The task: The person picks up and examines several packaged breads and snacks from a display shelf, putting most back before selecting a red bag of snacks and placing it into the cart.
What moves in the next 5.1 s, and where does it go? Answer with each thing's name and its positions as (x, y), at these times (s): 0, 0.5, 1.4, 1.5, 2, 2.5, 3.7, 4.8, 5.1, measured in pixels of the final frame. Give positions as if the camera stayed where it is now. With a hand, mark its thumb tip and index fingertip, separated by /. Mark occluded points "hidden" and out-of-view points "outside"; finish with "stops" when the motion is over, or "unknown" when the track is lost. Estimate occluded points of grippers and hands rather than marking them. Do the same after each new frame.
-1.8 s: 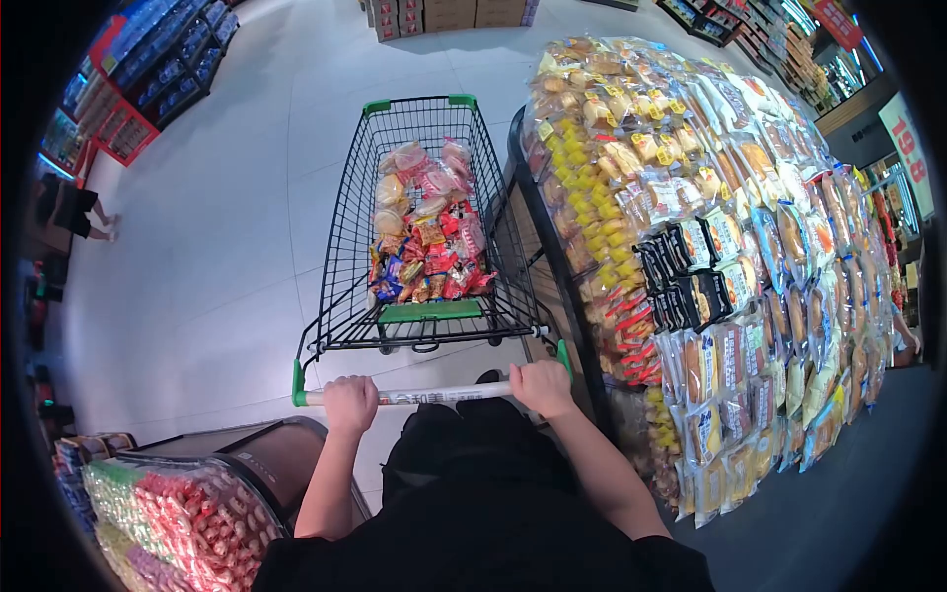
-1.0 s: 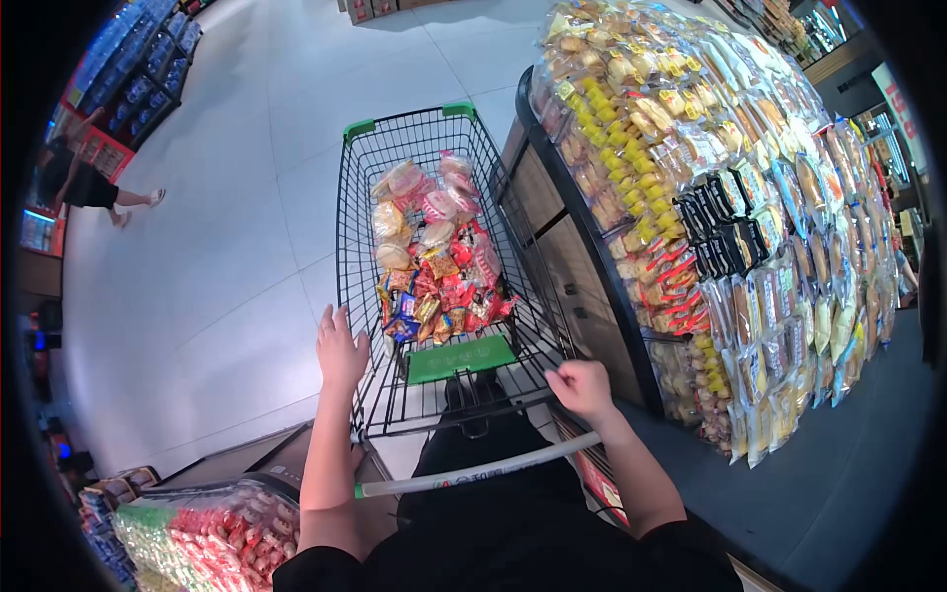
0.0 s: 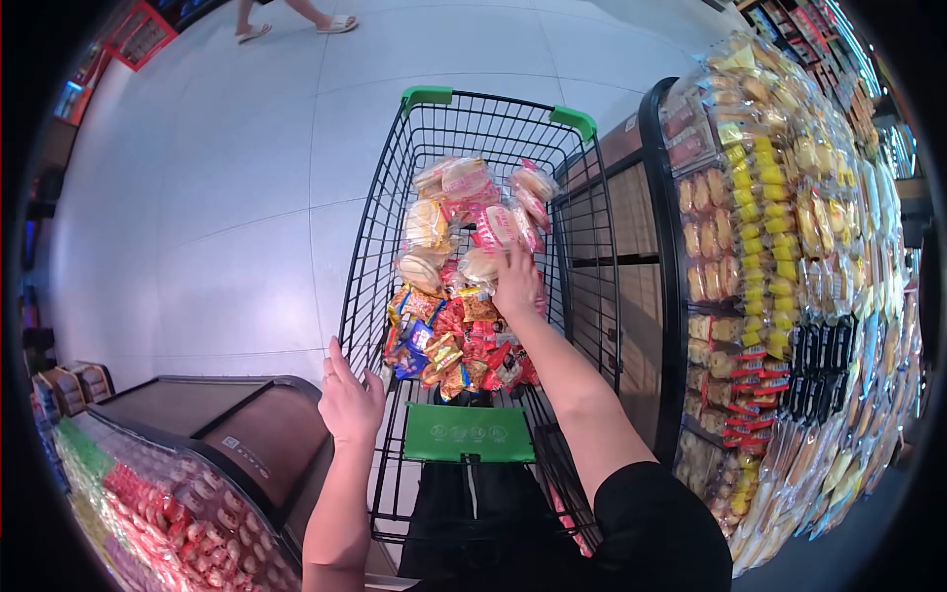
black wire shopping cart with green trim: (471, 303) (475, 299) (472, 307) (471, 309) (469, 310) (445, 320) stops
clear pack of round rice crackers: (479, 266) (480, 199) (428, 199) stops
small yellow snack packet: (478, 306) (478, 306) (433, 346) (417, 358) (396, 352) hidden hidden hidden hidden
bunch of red bags of white puffs: hidden hidden hidden hidden hidden (436, 373) (382, 361) (387, 359) (375, 376)
left hand: (366, 373)/(329, 338) (367, 369)/(329, 337) (367, 366)/(329, 334) (367, 366)/(329, 334) (366, 368)/(327, 337) (406, 373)/(393, 344) (354, 368)/(362, 376) (368, 398)/(364, 376) (359, 392)/(365, 354)
right hand: (499, 282)/(508, 251) (518, 194)/(510, 197) (461, 347)/(457, 330) (447, 361)/(450, 347) (448, 317)/(449, 280) (447, 383)/(427, 355) (453, 287)/(465, 273) (407, 394)/(402, 391) (406, 413)/(398, 412)

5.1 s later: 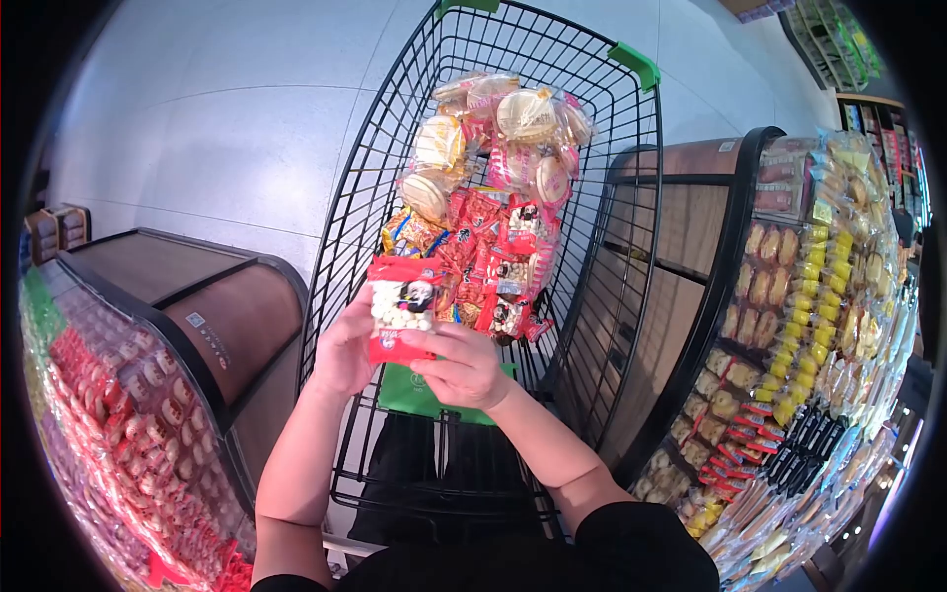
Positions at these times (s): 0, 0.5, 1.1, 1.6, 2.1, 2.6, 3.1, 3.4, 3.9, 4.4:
bunch of red bags of white puffs: (404, 309) (391, 314) (407, 333) (418, 353) (414, 353) (414, 356) (410, 363) (411, 367) (410, 369) (383, 354)
red snack bag with cartoon face: (535, 236) (535, 236) (535, 236) (535, 236) (530, 242) (517, 243) (511, 251) (511, 259) (516, 255) (485, 485)
left hand: (379, 326)/(396, 276) (404, 323)/(399, 292) (423, 348)/(409, 288) (415, 372)/(421, 307) (396, 370)/(410, 307) (398, 375)/(413, 312) (395, 385)/(408, 317) (395, 389)/(408, 324) (390, 385)/(407, 332) (338, 361)/(385, 312)
right hand: (428, 364)/(424, 364) (514, 237)/(538, 223) (457, 289)/(456, 264) (448, 282)/(441, 253) (500, 288)/(520, 249) (515, 242)/(528, 224) (513, 271)/(530, 218) (519, 275)/(527, 235) (508, 282)/(506, 266) (496, 433)/(492, 398)

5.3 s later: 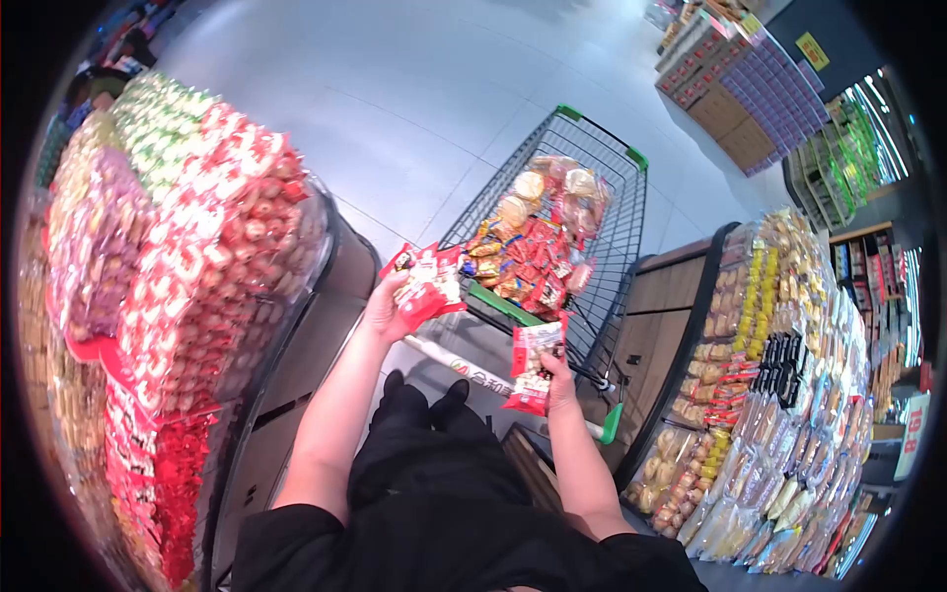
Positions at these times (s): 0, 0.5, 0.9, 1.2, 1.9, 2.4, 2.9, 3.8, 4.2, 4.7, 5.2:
bunch of red bags of white puffs: (426, 284) (354, 324) (320, 379) (299, 409) (270, 447) (192, 537) (142, 525) (133, 527) (134, 537) (134, 525) (140, 533)
red snack bag with cartoon face: (536, 366) (484, 406) (433, 443) (419, 469) (352, 516) (187, 495) (107, 449) (118, 499) (124, 519) (115, 472) (72, 425)
red snack bag with cartoon face: hidden hidden hidden hidden hidden hidden hidden (118, 486) (126, 504) (122, 496) (131, 502)
left hand: (407, 274)/(435, 259) (330, 316)/(370, 289) (293, 374)/(338, 350) (271, 407)/(311, 382) (248, 450)/(275, 424) (176, 542)/(185, 509) (136, 537)/(138, 509) (129, 535)/(126, 509) (134, 547)/(130, 526) (130, 537)/(127, 513) (141, 549)/(130, 520)
right hand: (543, 357)/(540, 334) (488, 400)/(491, 373) (437, 441)/(442, 413) (419, 467)/(425, 436) (348, 518)/(346, 483) (175, 488)/(174, 462) (94, 430)/(96, 420) (114, 487)/(110, 466) (124, 506)/(120, 492) (102, 444)/(102, 439) (65, 414)/(62, 410)

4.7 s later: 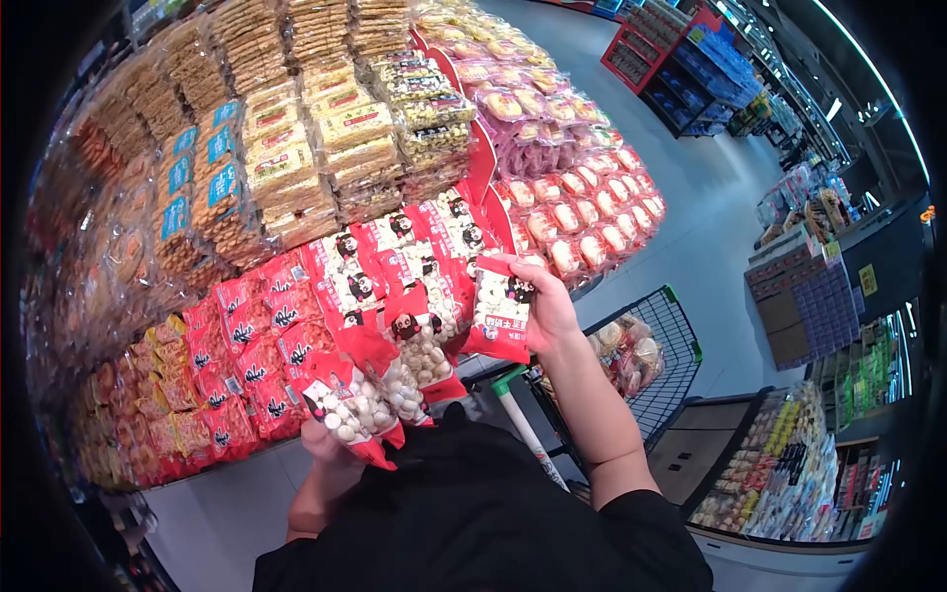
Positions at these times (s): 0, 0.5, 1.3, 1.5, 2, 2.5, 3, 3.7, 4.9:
bunch of red bags of white puffs: (363, 403) (314, 418) (287, 425) (300, 414) (329, 398) (342, 393) (346, 393) (335, 407) (350, 415)
red snack bag with cartoon face: (503, 308) (506, 193) (462, 211) (449, 213) (448, 215) (450, 213) (450, 213) hidden hidden
red snack bag with cartoon face: (420, 345) (363, 362) (328, 368) (354, 363) (386, 350) (400, 333) (430, 352) (477, 247) (455, 223)
left hand: (304, 418)/(358, 374) (271, 445)/(299, 386) (252, 447)/(268, 387) (259, 432)/(281, 376) (283, 409)/(318, 356) (294, 404)/(337, 351) (286, 404)/(355, 340) (270, 409)/(348, 362) (295, 426)/(352, 365)
right hand: (516, 264)/(489, 255) (514, 172)/(510, 163) (473, 219)/(474, 210) (476, 219)/(474, 212) (478, 218)/(481, 217) (437, 301)/(427, 269) (468, 346)/(439, 334) (497, 238)/(487, 220) (477, 249)/(464, 234)

